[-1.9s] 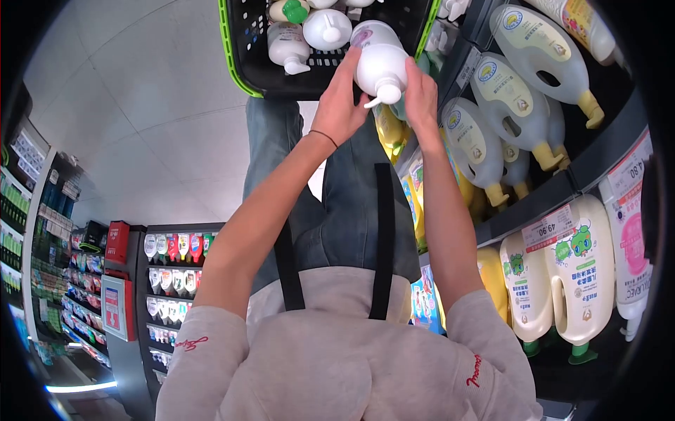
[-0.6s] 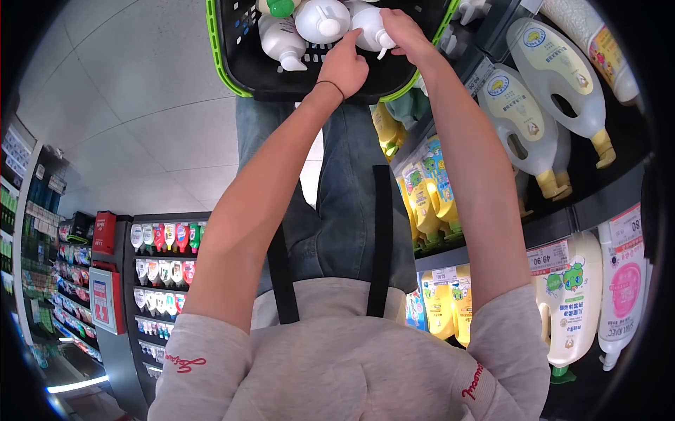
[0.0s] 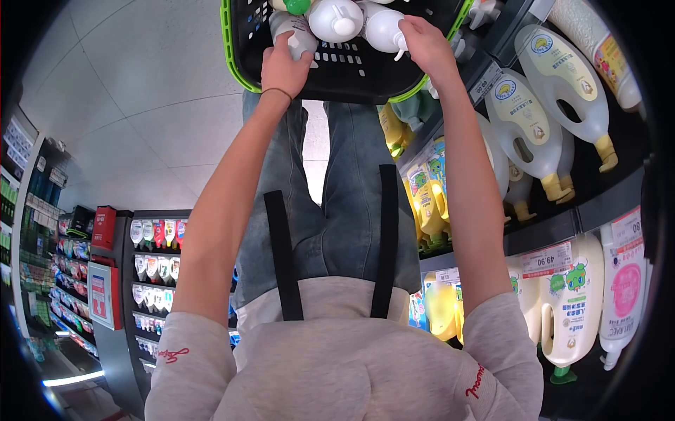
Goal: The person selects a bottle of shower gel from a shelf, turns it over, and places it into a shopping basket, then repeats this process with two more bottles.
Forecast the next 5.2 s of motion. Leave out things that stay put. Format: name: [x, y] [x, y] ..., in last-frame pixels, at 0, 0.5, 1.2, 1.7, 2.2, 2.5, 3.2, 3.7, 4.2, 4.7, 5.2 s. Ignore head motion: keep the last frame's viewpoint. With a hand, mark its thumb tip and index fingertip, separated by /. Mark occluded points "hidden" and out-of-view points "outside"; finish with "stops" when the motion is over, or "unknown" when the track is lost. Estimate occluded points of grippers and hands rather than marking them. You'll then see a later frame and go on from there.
white pump bottle with purple label: [385, 28] [408, 30] stops
smaller white pump bottle: [294, 35] [295, 30] [291, 27] [291, 28] [293, 89] stops
left hand: [306, 52]/[287, 33] [316, 36]/[276, 14] [311, 37]/[280, 17] [307, 33]/[280, 21] [181, 116]/[186, 97] [148, 148]/[150, 143] [141, 146]/[150, 131] [165, 174]/[171, 151] [165, 173]/[171, 149] [166, 163]/[171, 138] [171, 163]/[177, 140]
right hand: [402, 22]/[404, 20] [376, 48]/[371, 37] [313, 52]/[310, 44] [324, 56]/[321, 49] [361, 195]/[359, 184] [370, 223]/[365, 208] [390, 198]/[381, 184] [434, 183]/[421, 171] [444, 172]/[430, 159] [443, 166]/[429, 154] [436, 177]/[423, 165]

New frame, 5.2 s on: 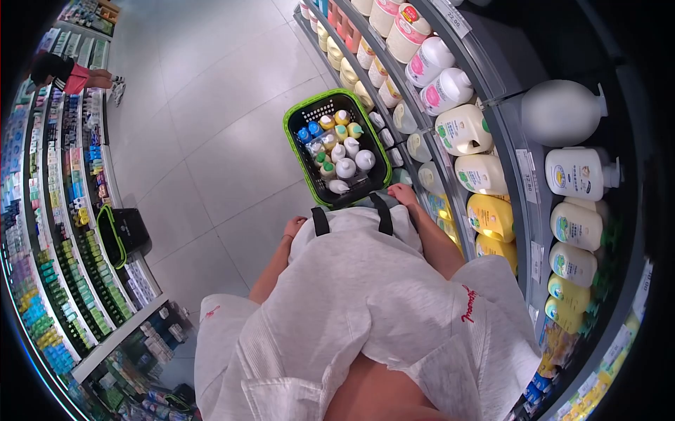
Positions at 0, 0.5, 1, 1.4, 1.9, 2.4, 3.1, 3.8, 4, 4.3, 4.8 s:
left hand: [305, 219]/[306, 218] [306, 217]/[306, 216] [305, 213]/[306, 213] [301, 209]/[303, 209] [299, 207]/[301, 206] [289, 242]/[292, 241] [280, 234]/[285, 233] [268, 233]/[273, 233] [271, 228]/[275, 226] [274, 222]/[278, 222] [285, 224]/[290, 224]
right hand: [392, 187]/[388, 189] [392, 187]/[388, 190] [393, 188]/[389, 189] [390, 186]/[386, 189] [389, 186]/[385, 188] [384, 223]/[382, 225] [374, 232]/[372, 232] [366, 226]/[362, 226] [364, 229]/[361, 228] [370, 248]/[364, 248] [369, 275]/[364, 273]

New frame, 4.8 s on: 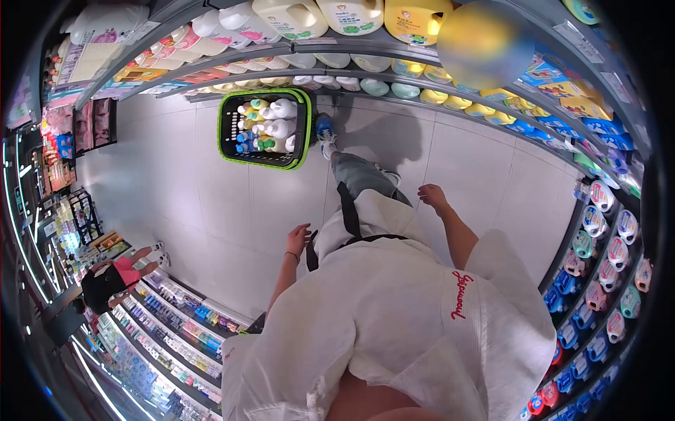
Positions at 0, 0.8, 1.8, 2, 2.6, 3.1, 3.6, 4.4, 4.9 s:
large white Sakura shower gel bottle with handle: hidden [118, 14] [118, 14] [118, 14] [115, 13] [116, 12] [87, 37] [123, 156] [154, 137]
left hand: [303, 229]/[309, 224] [325, 222]/[328, 220] [283, 201]/[288, 198] [259, 192]/[263, 188] [246, 197]/[252, 194] [257, 195]/[263, 192] [241, 191]/[245, 188] [108, 171]/[122, 145] [119, 167]/[140, 141]
right hand: [422, 187]/[418, 190] [276, 84]/[272, 89] [89, 17]/outside outside unknown

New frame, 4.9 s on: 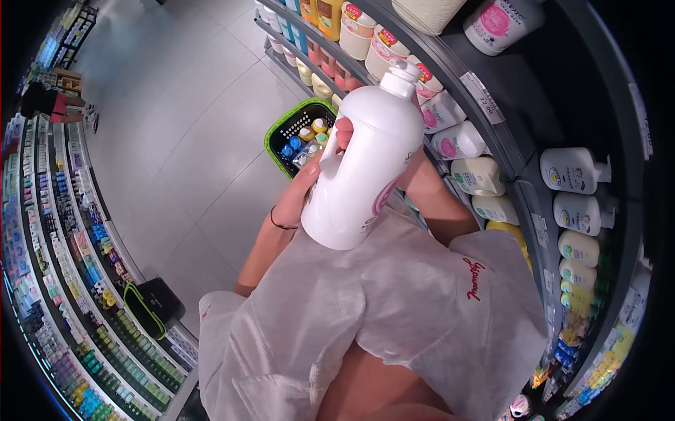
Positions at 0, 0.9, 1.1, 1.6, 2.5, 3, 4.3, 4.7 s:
large white Sakura shower gel bottle with handle: [362, 166] [346, 178] [343, 181] [354, 183] [341, 186] [331, 189] [263, 237] [247, 216]
left hand: [317, 163]/[338, 144] [311, 182]/[340, 178] [306, 183]/[333, 173] [292, 169]/[318, 153] [306, 166]/[316, 163] [297, 179]/[301, 167] [232, 213]/[245, 186] [242, 221]/[237, 214]
right hand: [407, 82]/[359, 71] [383, 109]/[322, 126] [373, 114]/[324, 131] [363, 117]/[327, 125] [344, 120]/[316, 138] [329, 123]/[300, 148] [249, 195]/[238, 169] [307, 197]/[300, 195]

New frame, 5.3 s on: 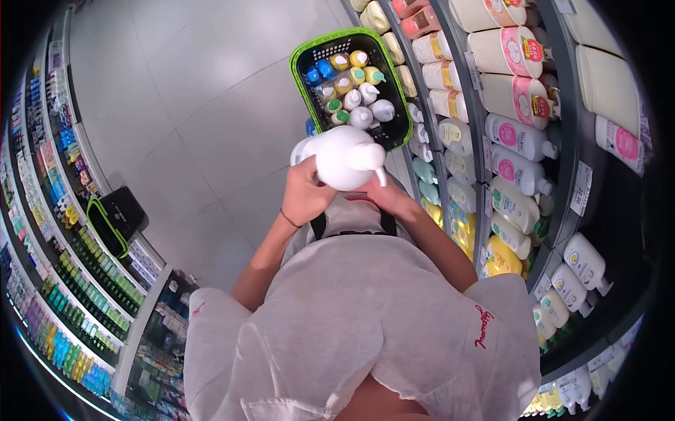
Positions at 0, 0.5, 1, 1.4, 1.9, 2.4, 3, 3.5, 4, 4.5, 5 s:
large white Sakura shower gel bottle with handle: [337, 158] [352, 164] [353, 133] [356, 90] [350, 67] [338, 74] [337, 77] [334, 74] [331, 58] stops
left hand: [343, 181]/[342, 163] [339, 193]/[345, 184] [327, 154]/[331, 143] [318, 108]/[297, 103] [318, 110]/[308, 113] stops
right hand: [356, 168]/[344, 164] [375, 150]/[348, 154] [359, 121]/[357, 120] [351, 78]/[366, 73] [339, 68]/[355, 48] [328, 75]/[348, 58] [329, 76]/[354, 66] [335, 68]/[347, 64] [336, 46]/[333, 47] [328, 41]/[323, 41] [343, 55]/[343, 55]

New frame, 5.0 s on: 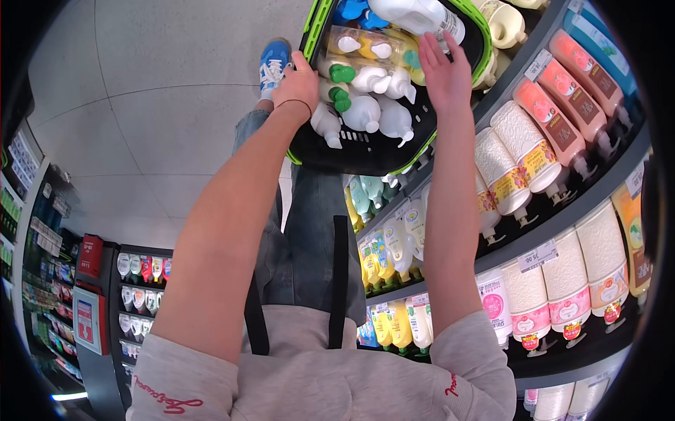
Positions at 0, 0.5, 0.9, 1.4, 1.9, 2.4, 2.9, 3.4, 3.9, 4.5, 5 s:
large white Sakura shower gel bottle with handle: [416, 14] [405, 13] [406, 6] [411, 6] [402, 6] [405, 6] [405, 5] [444, 14] [403, 18] [417, 83] [371, 182]
right hand: [449, 43]/[440, 35] [420, 20]/[440, 1] [406, 16]/[413, 2] [412, 20]/[421, 10] [395, 19]/[410, 12] [395, 12]/[413, 26] [375, 22]/[391, 24] [430, 37]/[434, 30] [391, 47]/[395, 39] [411, 108]/[416, 90] [375, 207]/[370, 194]

